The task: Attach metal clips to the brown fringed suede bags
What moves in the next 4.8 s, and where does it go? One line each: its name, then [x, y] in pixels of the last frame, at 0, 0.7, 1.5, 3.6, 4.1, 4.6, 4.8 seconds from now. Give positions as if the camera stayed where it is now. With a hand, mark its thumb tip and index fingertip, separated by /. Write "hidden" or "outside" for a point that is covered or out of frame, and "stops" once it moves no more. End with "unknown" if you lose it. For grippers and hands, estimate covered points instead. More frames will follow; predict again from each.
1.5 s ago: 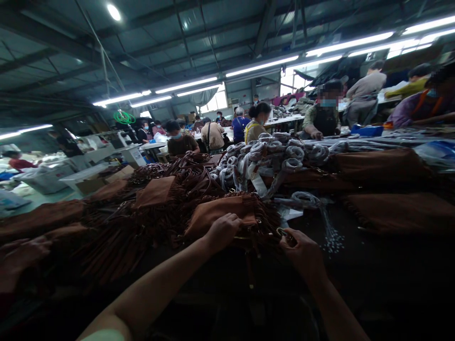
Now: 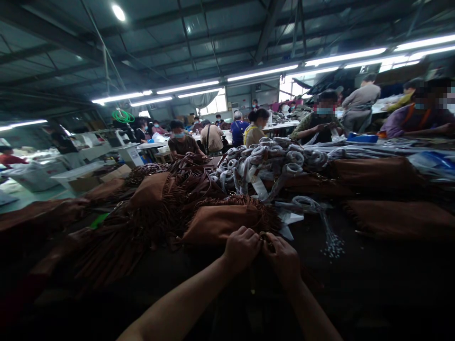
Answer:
brown fringed suede bag: [224, 224] [226, 226] [233, 215] [224, 225] [234, 223] [234, 223] [227, 224]
left hand: [261, 242]/[259, 242] [238, 250]/[239, 228] [210, 212]/[216, 199] unknown
right hand: [266, 242]/[266, 234] [270, 254]/[272, 238] [253, 196]/[246, 193] [212, 211]/[212, 210] [211, 243]/[210, 238] [208, 250]/[207, 249] [208, 247]/[207, 248]

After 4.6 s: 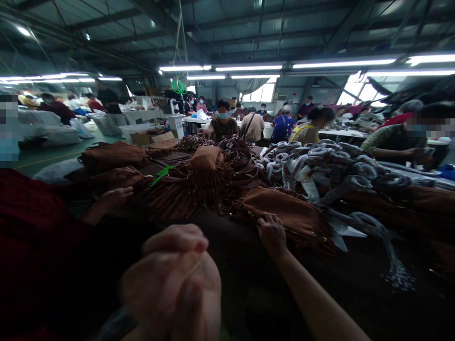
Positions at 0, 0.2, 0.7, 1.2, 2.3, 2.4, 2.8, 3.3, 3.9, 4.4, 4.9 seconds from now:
brown fringed suede bag: [283, 212] [284, 210] [290, 211] [292, 209] [279, 211] [278, 211] [277, 213] [278, 207] [272, 208] stops
right hand: [259, 225]/[259, 224] [263, 222]/[260, 223] [284, 236]/[280, 233] [303, 212]/[300, 217] [308, 224]/[310, 234] [308, 227]/[311, 236] [306, 237]/[306, 236] [306, 227]/[306, 218] [310, 220]/[303, 218] [308, 219]/[304, 223] [307, 214]/[303, 217]

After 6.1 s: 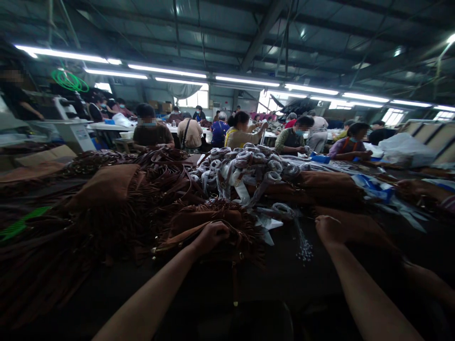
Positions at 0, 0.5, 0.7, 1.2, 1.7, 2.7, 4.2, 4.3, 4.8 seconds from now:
brown fringed suede bag: [203, 233] [203, 232] [201, 233] [203, 232] [203, 231] [201, 230] [201, 223] [199, 224] [201, 234]
thin plastic tag string: [329, 218] [287, 233] [240, 254] [238, 248] [235, 244] [224, 233] hidden hidden [223, 222]
coiled strap in white wrapping: [281, 209] [281, 209] [281, 209] [281, 209] [281, 209] [281, 209] [283, 210] [280, 208] [202, 194]
left hand: [230, 237]/[230, 236] [228, 238]/[231, 235] [226, 239]/[230, 233] [225, 238]/[229, 233] [224, 239]/[229, 232] [220, 231]/[221, 231] [278, 208]/[278, 209] [276, 206]/[277, 207] [206, 202]/[205, 197]
right hand: [317, 222]/[316, 223] [283, 235]/[283, 236] [241, 257]/[243, 265] [237, 257]/[238, 267] [234, 257]/[237, 267] [226, 251]/[228, 243] [230, 234]/[228, 237] [230, 233]/[227, 235] [226, 226]/[225, 226]

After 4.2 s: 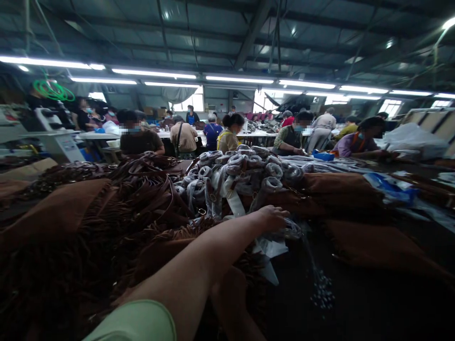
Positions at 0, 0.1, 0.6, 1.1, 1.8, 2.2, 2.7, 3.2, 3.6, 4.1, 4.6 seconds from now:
brown fringed suede bag: [178, 258] [174, 261] [172, 280] [169, 295] [174, 302] [178, 298] [182, 294] [180, 293] [180, 290] [177, 292] [177, 296]
coiled strap in white wrapping: [287, 227] [283, 225] [173, 221] [138, 263] [139, 270] [141, 269] [141, 265] [144, 268] stops
left hand: [280, 226]/[281, 228] [277, 224]/[279, 225] [179, 233]/[178, 224] [187, 255]/[194, 252] [195, 261]/[202, 255] [199, 261]/[203, 260] [205, 260]/[205, 254] [202, 251]/[202, 251] [203, 255]/[204, 251] [202, 261]/[204, 257] [202, 265]/[205, 259]
right hand: [217, 273]/[214, 278] [217, 271]/[213, 274] [209, 266]/[208, 263] [206, 266]/[207, 264] [203, 264]/[205, 265] [202, 263]/[205, 263] [203, 265]/[202, 263] [211, 252]/[215, 244] [221, 240]/[225, 230] [211, 242]/[219, 230] [204, 260]/[208, 254]

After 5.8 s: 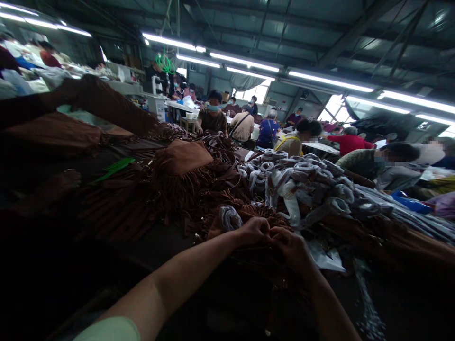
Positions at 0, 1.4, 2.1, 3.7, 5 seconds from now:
brown fringed suede bag: [249, 250] [248, 249] [237, 245] [254, 234] [249, 235]
coiled strap in white wrapping: [230, 218] [230, 216] [248, 219] hidden hidden
left hand: [272, 242]/[268, 233] [271, 240]/[267, 233] [249, 218]/[243, 216] [225, 245]/[231, 222] [253, 271]/[268, 252]
right hand: [272, 240]/[269, 231] [275, 240]/[269, 233] [261, 239]/[256, 220] [256, 250]/[255, 240] [279, 277]/[282, 287]

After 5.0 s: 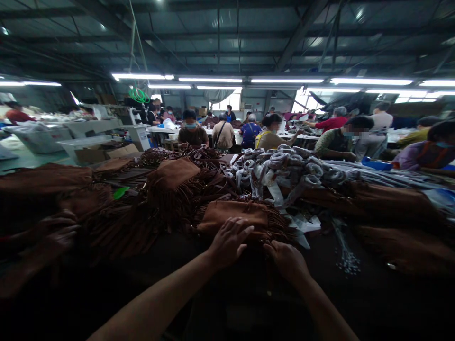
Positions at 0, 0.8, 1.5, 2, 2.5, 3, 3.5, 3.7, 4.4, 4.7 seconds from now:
brown fringed suede bag: [236, 219] [244, 222] stops
metal clip with brown strap: hidden hidden [249, 203] [312, 255] [316, 265] [302, 266] [295, 257] [290, 252] [288, 239] [284, 237]
left hand: [245, 246]/[252, 227] [235, 214]/[238, 211] [250, 197]/[250, 198] [309, 256]/[311, 266] [324, 256]/[314, 259] [304, 259]/[298, 264] [279, 241]/[278, 238] [278, 226]/[275, 228] [277, 240]/[276, 238] [280, 240]/[280, 241]
right hand: [266, 245]/[271, 253] [273, 249]/[282, 264] [277, 242]/[284, 226] [320, 262]/[310, 249] [322, 264]/[311, 262] [307, 277]/[302, 265] [300, 264]/[293, 257] [295, 255]/[288, 250] [291, 243]/[286, 239] [288, 241]/[284, 235]

